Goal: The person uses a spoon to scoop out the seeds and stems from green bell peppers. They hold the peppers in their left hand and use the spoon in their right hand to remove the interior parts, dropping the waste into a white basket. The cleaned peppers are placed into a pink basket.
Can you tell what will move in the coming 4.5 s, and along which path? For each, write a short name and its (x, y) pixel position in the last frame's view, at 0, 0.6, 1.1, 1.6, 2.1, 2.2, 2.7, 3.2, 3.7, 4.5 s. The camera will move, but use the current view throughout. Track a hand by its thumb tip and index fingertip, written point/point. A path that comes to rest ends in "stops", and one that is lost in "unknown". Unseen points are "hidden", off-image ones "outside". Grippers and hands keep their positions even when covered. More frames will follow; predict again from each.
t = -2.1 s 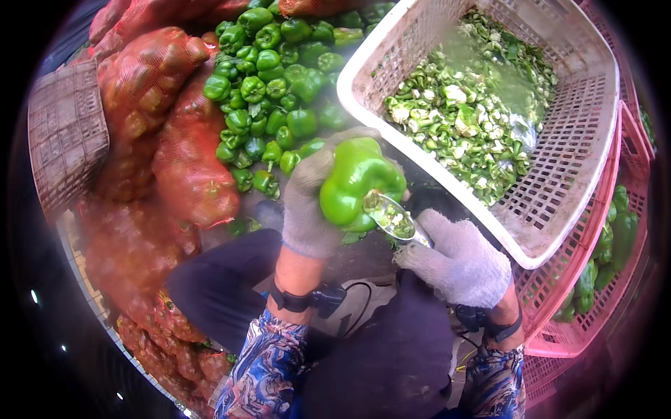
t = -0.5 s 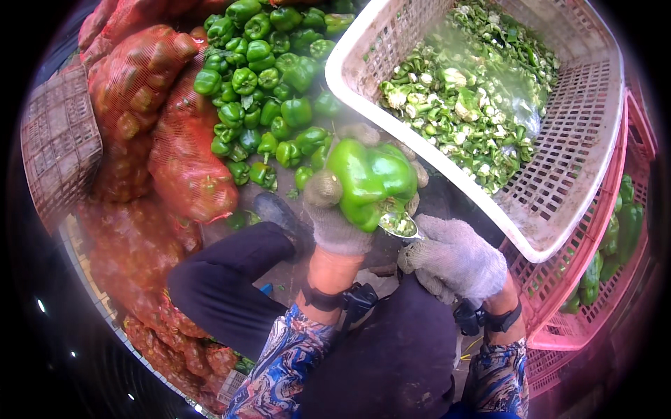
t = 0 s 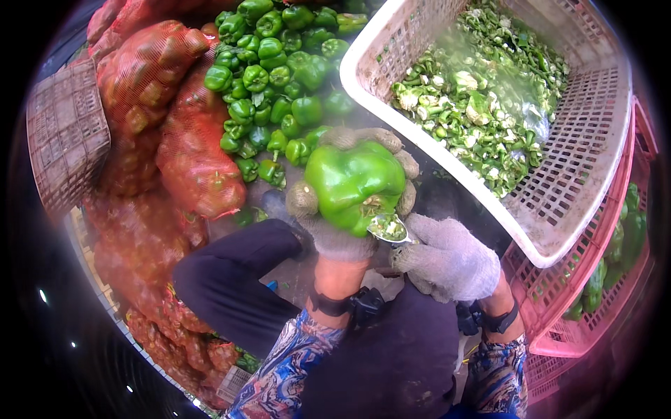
metal spoon: (391, 229) (390, 224) (401, 217) (405, 209) (503, 164) (494, 165) (474, 204) (474, 142) (467, 129) (453, 157)
large green bell pepper: (356, 185) (354, 182) (355, 173) (355, 166) (366, 163) (357, 162) (353, 168) (341, 158) (345, 188) (399, 205)
left hand: (287, 194)/(345, 135) (313, 191)/(352, 130) (281, 184)/(343, 119) (291, 168)/(364, 102) (292, 165)/(350, 105) (289, 164)/(344, 102) (269, 155)/(340, 108) (263, 141)/(342, 110) (331, 174)/(334, 131) (426, 237)/(397, 98)
right hand: (403, 271)/(390, 258) (409, 261)/(379, 241) (399, 243)/(401, 246) (403, 250)/(385, 239) (534, 178)/(483, 221) (503, 206)/(467, 220) (465, 234)/(457, 240) (466, 179)/(453, 202) (454, 194)/(442, 194) (455, 185)/(419, 146)

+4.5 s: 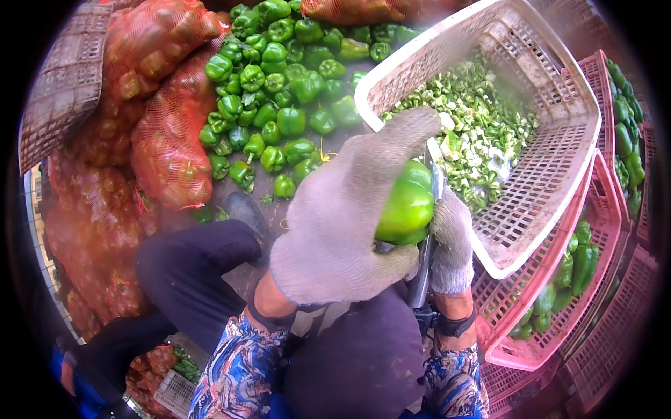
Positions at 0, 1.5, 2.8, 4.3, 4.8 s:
metal spoon: (435, 176) (440, 148) (429, 166) (453, 226) (452, 182)
large green bell pepper: (398, 202) (409, 198) (378, 191) (374, 207) (405, 219)
left hand: (410, 235)/(418, 121) (425, 260)/(405, 148) (401, 246)/(374, 144) (386, 259)/(378, 157) (415, 241)/(425, 160)
right hand: (438, 195)/(405, 165) (440, 210)/(423, 184) (414, 209)/(402, 193) (445, 254)/(442, 246) (445, 212)/(432, 198)

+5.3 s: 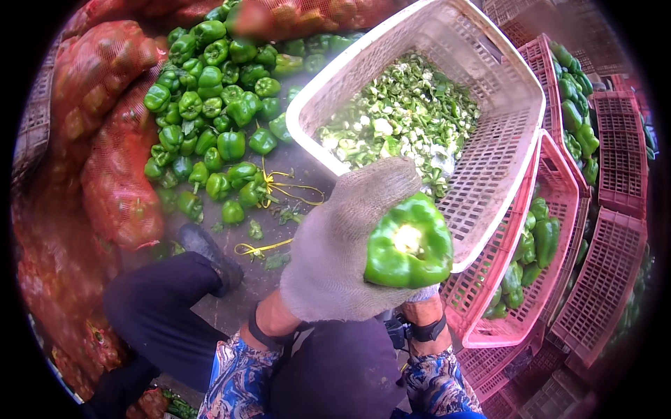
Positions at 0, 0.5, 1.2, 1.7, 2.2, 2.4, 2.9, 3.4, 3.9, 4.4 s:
metal spoon: hidden hidden (399, 251) (387, 251) (387, 238) (388, 229) (388, 223) (370, 220) (372, 232) (369, 233)
large green bell pepper: (409, 243) (404, 239) (349, 219) (352, 217) (351, 216) (345, 219) (340, 214) (330, 214) (327, 220) (332, 222)
left hand: (429, 274)/(417, 176) (423, 283)/(413, 191) (350, 233)/(351, 187) (352, 224)/(357, 191) (347, 223)/(360, 184) (343, 220)/(354, 182) (339, 215)/(355, 176) (338, 214)/(347, 177) (334, 212)/(345, 186) (342, 228)/(346, 188)
right hand: (382, 251)/(390, 209) (378, 246)/(383, 215) (390, 280)/(388, 267) (391, 281)/(389, 289) (385, 268)/(390, 266) (385, 262)/(403, 244) (390, 255)/(415, 236) (375, 253)/(400, 225) (375, 264)/(383, 230) (364, 255)/(378, 240)

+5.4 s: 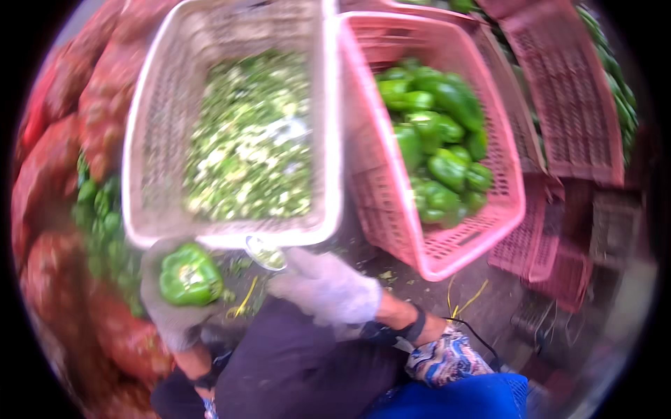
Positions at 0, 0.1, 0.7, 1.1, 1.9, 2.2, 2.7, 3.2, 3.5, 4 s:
metal spoon: (267, 255) (312, 256) (376, 222) (385, 178) (307, 198) (207, 284) (231, 274) (236, 282) (248, 282) (245, 289)
large green bell pepper: (190, 275) (215, 256) hidden hidden hidden hidden hidden hidden hidden hidden
round green bell pepper: hidden hidden hidden (177, 240) (176, 243) (191, 264) (231, 261) (237, 278) (246, 278) (242, 289)
left hand: (231, 300)/(181, 243) (251, 292)/(205, 217) (139, 262)/(122, 243) (176, 252)/(159, 257) (173, 264)/(137, 257) (185, 301)/(120, 283) (211, 287)/(165, 264) (217, 295)/(167, 260) (229, 300)/(189, 255) (223, 312)/(184, 262)
right hand: (281, 288)/(294, 287) (320, 288)/(321, 280) (378, 244)/(369, 240) (380, 197)/(376, 195) (313, 221)/(316, 238) (235, 322)/(239, 306) (243, 307)/(258, 268) (248, 305)/(256, 290) (265, 296)/(269, 284) (262, 307)/(275, 289)

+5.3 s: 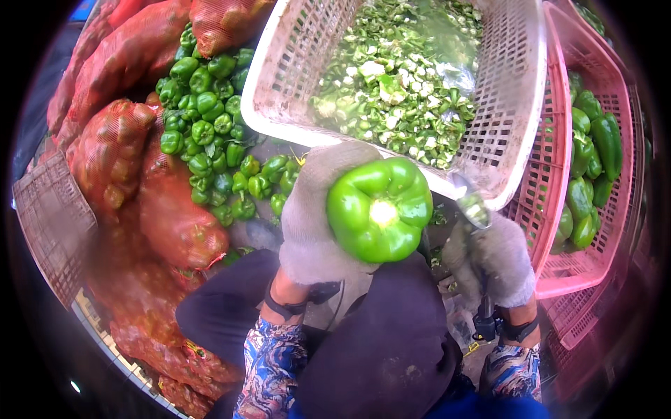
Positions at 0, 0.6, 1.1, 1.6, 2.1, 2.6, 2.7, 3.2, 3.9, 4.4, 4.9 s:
metal spoon: (471, 203) (437, 223) (433, 226) (415, 205) (433, 206) (408, 187) (407, 196) (455, 288) (513, 144) (560, 132) (590, 160)
round green bell pepper: (380, 209) (399, 215) (384, 213) (366, 198) (373, 199) (359, 191) (356, 179) (382, 164) hidden hidden hidden
yellowish-green bell pepper: (286, 114) (286, 114) (286, 114) (286, 114) (286, 114) (286, 114) (286, 114) (286, 114) (286, 114) (287, 107) (301, 124)
left hand: (397, 214)/(371, 153) (411, 224)/(415, 168) (395, 225)/(403, 161) (387, 218)/(377, 138) (387, 227)/(387, 136) (365, 228)/(362, 132) (366, 223)/(360, 123) (390, 224)/(372, 107) (211, 173)/(209, 171) (314, 100)/(292, 105) (318, 121)/(312, 113)
right hand: (452, 239)/(448, 236) (463, 273)/(438, 254) (441, 265)/(462, 228) (428, 255)/(429, 215) (435, 243)/(443, 189) (399, 211)/(413, 208) (397, 184)/(396, 203) (462, 195)/(431, 204) (510, 168)/(492, 195) (554, 189)/(532, 191) (593, 224)/(579, 194)

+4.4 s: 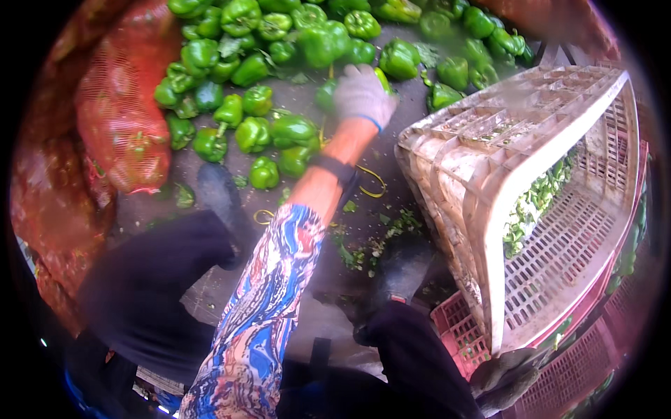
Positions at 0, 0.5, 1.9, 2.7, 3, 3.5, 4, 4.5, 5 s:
metal spoon: (556, 340) (549, 350) (490, 328) (486, 328) (489, 332) (481, 328) (479, 331) (485, 331) (483, 339)
yellowish-green bell pepper: (375, 84) (368, 113) (440, 302) (440, 314) (448, 314) (452, 307) (456, 307) stops
left hand: (396, 97)/(366, 75) (377, 118)/(377, 101) (460, 329)/(518, 326) (471, 349)/(512, 336) (476, 356)/(525, 340) (479, 351)/(540, 335) (485, 359)/(537, 336) (484, 359)/(539, 333) (490, 358)/(539, 335)
right hand: (527, 360)/(516, 354) (524, 382)/(529, 361) (487, 359)/(479, 344) (487, 350)/(471, 351) (491, 358)/(473, 354) (474, 362)/(466, 348) (465, 364)/(476, 333) (479, 355)/(460, 352) (461, 367)/(473, 334)

